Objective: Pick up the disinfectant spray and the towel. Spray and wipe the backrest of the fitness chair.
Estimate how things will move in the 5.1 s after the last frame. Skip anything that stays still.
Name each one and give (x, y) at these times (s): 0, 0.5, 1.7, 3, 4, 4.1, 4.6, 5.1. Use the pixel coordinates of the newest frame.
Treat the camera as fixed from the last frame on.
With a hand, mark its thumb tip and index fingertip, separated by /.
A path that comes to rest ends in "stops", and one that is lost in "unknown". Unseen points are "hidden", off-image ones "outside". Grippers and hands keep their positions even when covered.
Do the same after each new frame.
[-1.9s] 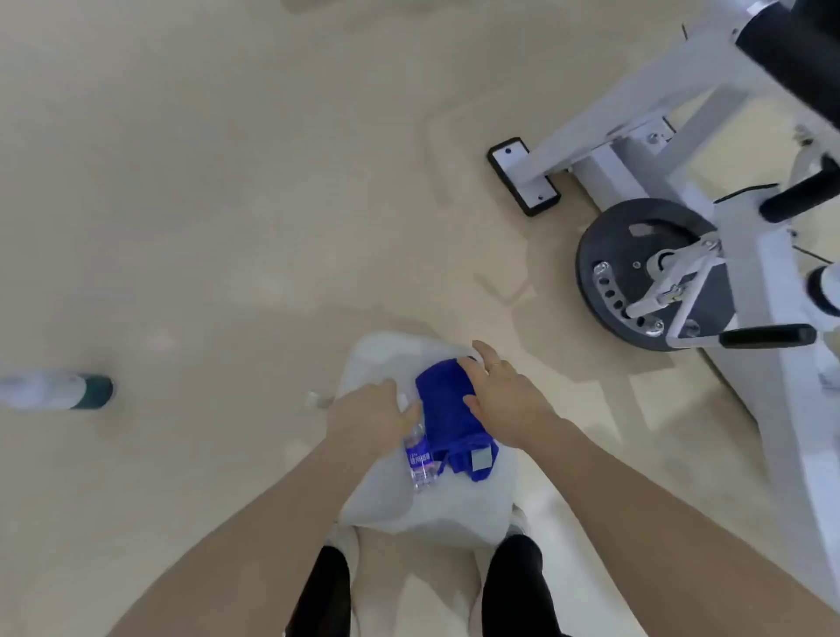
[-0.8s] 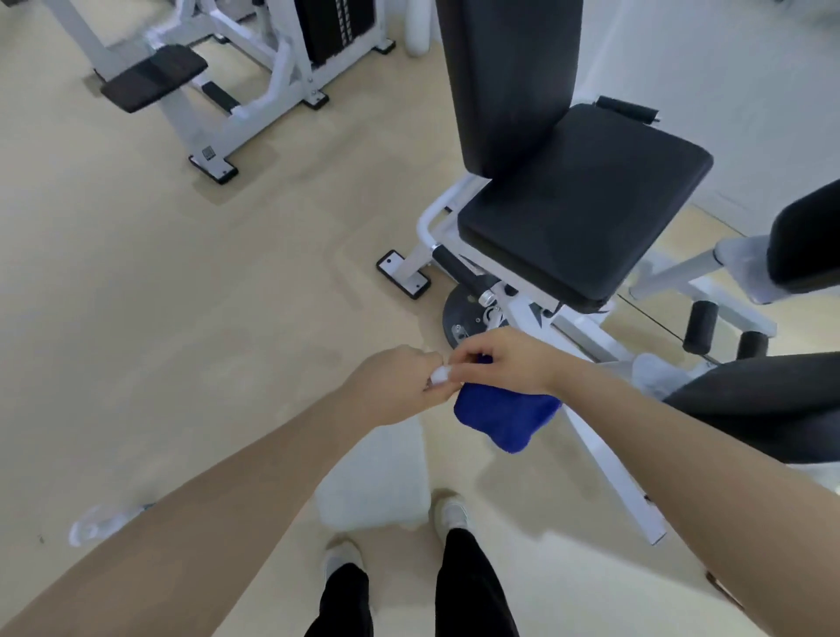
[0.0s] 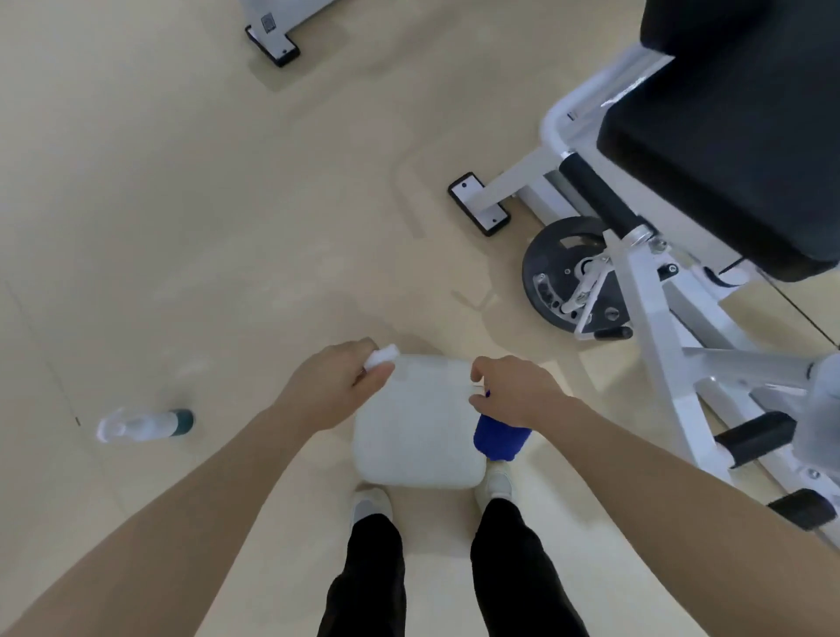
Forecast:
small clear spray bottle with white nozzle: (377, 360) (368, 394) outside outside outside outside outside outside
blue towel: (501, 433) (451, 419) outside outside outside outside outside outside
left hand: (389, 366)/(361, 376) (372, 397)/(368, 400) outside outside outside outside outside outside
right hand: (474, 388)/(474, 373) (416, 403)/(416, 397) outside outside outside outside outside outside

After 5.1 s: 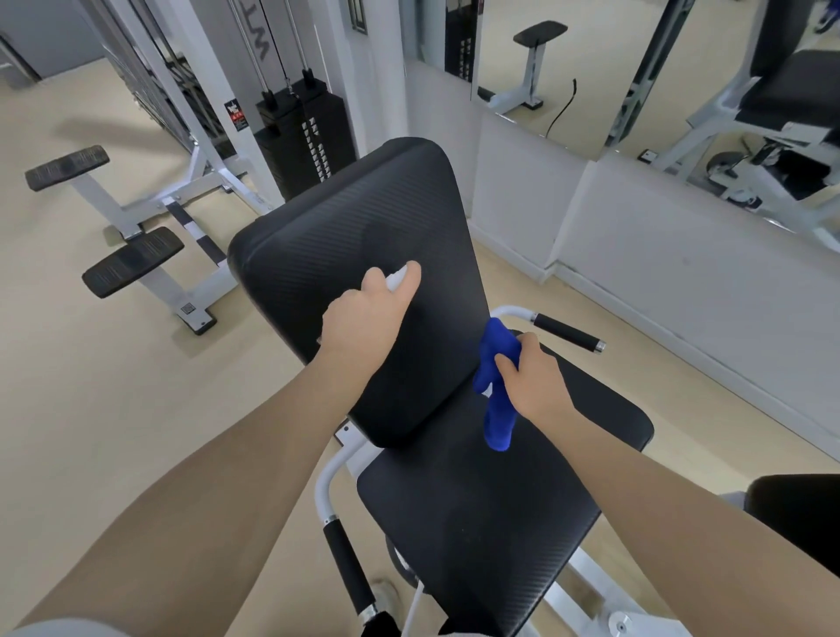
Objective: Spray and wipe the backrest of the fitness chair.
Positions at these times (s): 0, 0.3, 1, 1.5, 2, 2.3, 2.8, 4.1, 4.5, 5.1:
small clear spray bottle with white nozzle: (394, 280) (342, 315) (326, 203) (355, 208) (355, 207) (366, 222) (363, 223) (234, 253) (225, 272) (215, 282)
blue towel: (497, 381) (458, 392) (405, 199) (442, 191) (440, 173) (420, 190) (436, 218) (375, 205) (340, 227) (333, 211)
left hand: (364, 312)/(401, 257) (317, 344)/(349, 289) (306, 216)/(305, 198) (332, 220)/(335, 182) (326, 221)/(329, 187) (343, 250)/(338, 213) (343, 244)/(338, 210) (244, 253)/(238, 256) (254, 270)/(241, 236) (249, 287)/(235, 244)
right hand: (503, 355)/(510, 350) (461, 361)/(476, 351) (394, 209)/(410, 184) (445, 183)/(446, 144) (445, 166)/(440, 129) (428, 206)/(417, 165) (439, 228)/(436, 191) (380, 214)/(369, 172) (354, 239)/(330, 198) (341, 225)/(325, 180)

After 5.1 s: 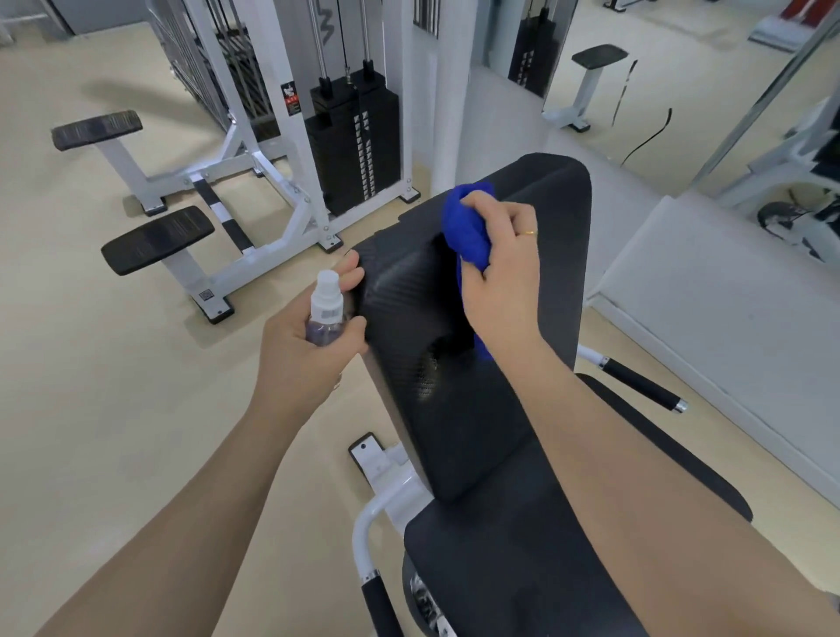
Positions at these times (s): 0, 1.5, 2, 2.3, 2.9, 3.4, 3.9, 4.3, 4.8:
small clear spray bottle with white nozzle: (325, 313) (344, 341) (364, 364) (370, 365) (374, 373) (381, 369) (389, 368) (392, 364) (497, 410)
blue towel: (467, 236) (460, 280) (448, 282) (442, 378) (445, 341) (465, 336) (489, 318) (458, 367) (482, 355)
left hand: (358, 320)/(362, 269) (363, 361)/(356, 271) (385, 370)/(350, 287) (385, 379)/(346, 285) (385, 376)/(346, 287) (391, 377)/(346, 293) (397, 374)/(354, 297) (399, 370)/(355, 299) (466, 399)/(491, 357)
right hand: (474, 254)/(465, 197) (459, 289)/(449, 243) (454, 297)/(432, 256) (445, 385)/(407, 365) (462, 344)/(434, 311) (478, 344)/(457, 307) (500, 331)/(484, 288) (466, 381)/(445, 348) (482, 373)/(471, 349)

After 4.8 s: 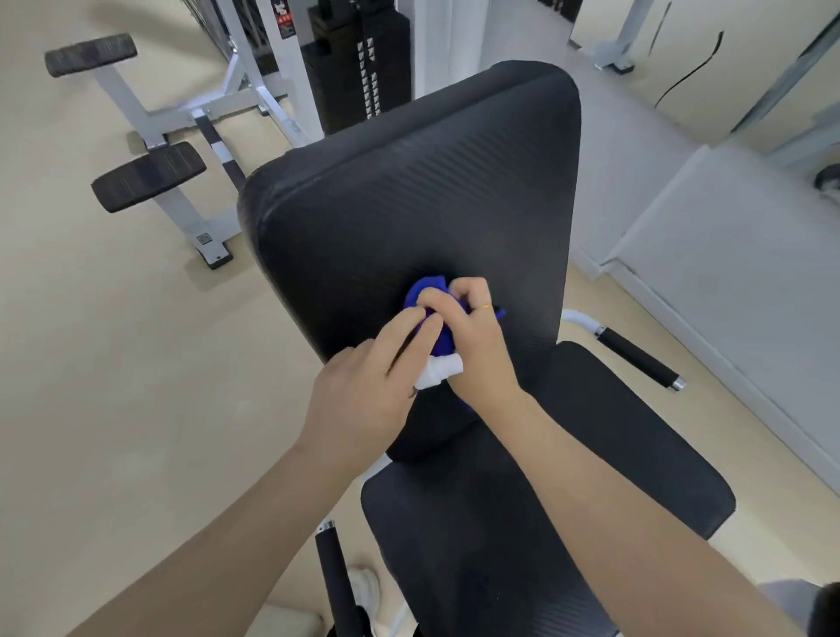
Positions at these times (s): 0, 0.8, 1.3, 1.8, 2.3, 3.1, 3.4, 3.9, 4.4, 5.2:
small clear spray bottle with white nozzle: (432, 373) (434, 384) (431, 364) (432, 354) (432, 351) (433, 354) (434, 356) (395, 366) (425, 414) (463, 390)
blue towel: (434, 311) (526, 236) (511, 255) (529, 233) (549, 232) (537, 250) (543, 292) (443, 265) (501, 356) (521, 429)
left hand: (399, 359)/(430, 313) (404, 368)/(420, 369) (408, 363)/(419, 351) (415, 359)/(407, 361) (413, 359)/(402, 362) (414, 360)/(403, 365) (417, 364)/(409, 365) (409, 376)/(391, 372) (431, 432)/(454, 363) (481, 395)/(496, 331)
right hand: (435, 331)/(420, 303) (531, 247)/(528, 196) (516, 269)/(512, 223) (531, 252)/(532, 199) (550, 249)/(545, 202) (549, 247)/(548, 205) (551, 286)/(553, 251) (462, 293)/(437, 245) (509, 355)/(494, 310) (503, 388)/(488, 342)

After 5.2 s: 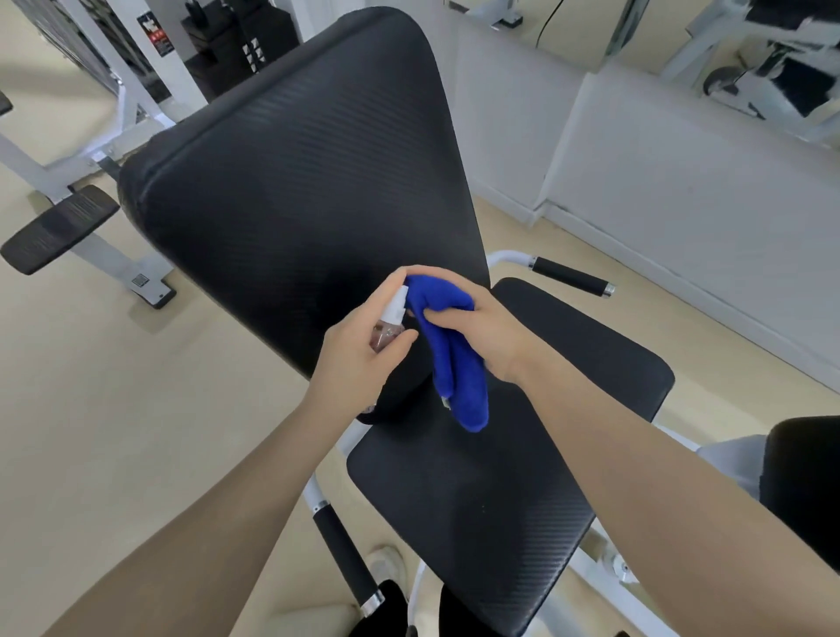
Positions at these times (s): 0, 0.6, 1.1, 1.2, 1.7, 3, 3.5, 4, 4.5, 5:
small clear spray bottle with white nozzle: (388, 323) (440, 297) (410, 341) (382, 360) (390, 349) (371, 412) (340, 436) (362, 441) (426, 413) (437, 348)
blue towel: (450, 345) (530, 336) (523, 350) (508, 353) (480, 358) (460, 429) (445, 449) (487, 398) (544, 346) (527, 346)
left hand: (408, 326)/(402, 260) (405, 331)/(444, 290) (381, 371)/(408, 329) (352, 398)/(382, 348) (375, 376)/(392, 326) (363, 433)/(376, 395) (331, 455)/(339, 426) (354, 457)/(366, 427) (420, 427)/(429, 399) (411, 351)/(449, 334)
right hand: (427, 314)/(400, 275) (531, 304)/(514, 271) (525, 318)/(512, 286) (510, 323)/(497, 291) (481, 329)/(475, 292) (416, 426)/(399, 403) (396, 442)/(384, 414) (446, 387)/(434, 366) (509, 335)/(496, 318) (488, 338)/(473, 326)

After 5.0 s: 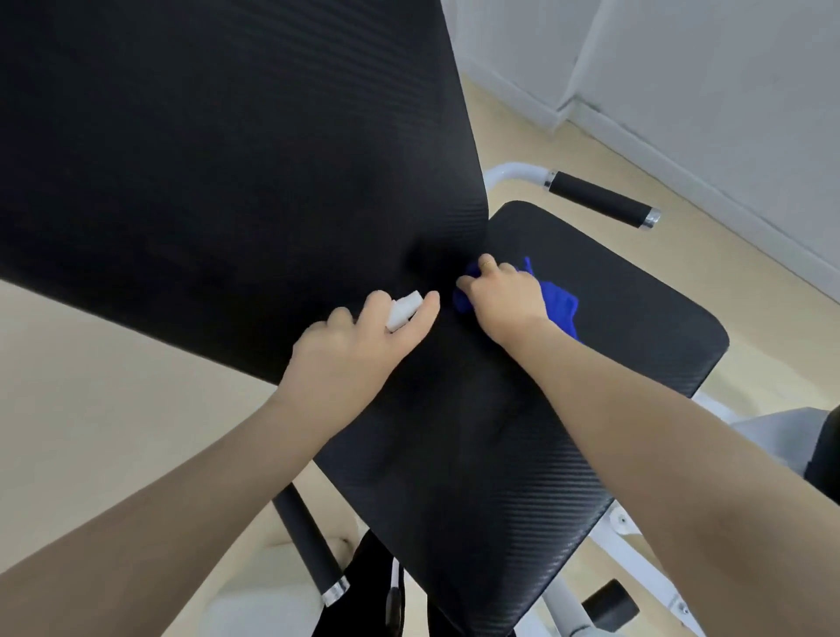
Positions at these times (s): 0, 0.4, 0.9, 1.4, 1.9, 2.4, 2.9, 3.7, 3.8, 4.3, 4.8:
small clear spray bottle with white nozzle: (399, 313) (404, 236) (402, 264) (352, 307) (368, 332) (176, 370) (180, 370) (248, 377) (292, 381) (313, 366) (316, 362)
blue towel: (532, 299) (488, 262) (487, 292) (457, 301) (432, 311) (266, 264) (243, 251) (431, 195) (380, 261) (468, 274) (459, 296)
left hand: (358, 319)/(418, 291) (376, 256)/(432, 209) (383, 302)/(421, 260) (317, 330)/(356, 295) (330, 344)/(348, 307) (181, 370)/(173, 368) (209, 351)/(176, 373) (257, 367)/(267, 359) (294, 374)/(303, 367) (321, 358)/(319, 366) (321, 357)/(316, 368)
right hand: (481, 288)/(462, 271) (497, 273)/(474, 238) (496, 303)/(475, 268) (469, 312)/(447, 281) (434, 282)/(439, 252) (292, 279)/(236, 222) (281, 268)/(202, 219) (442, 220)/(423, 164) (403, 283)/(372, 241) (490, 249)/(486, 217) (481, 260)/(487, 237)

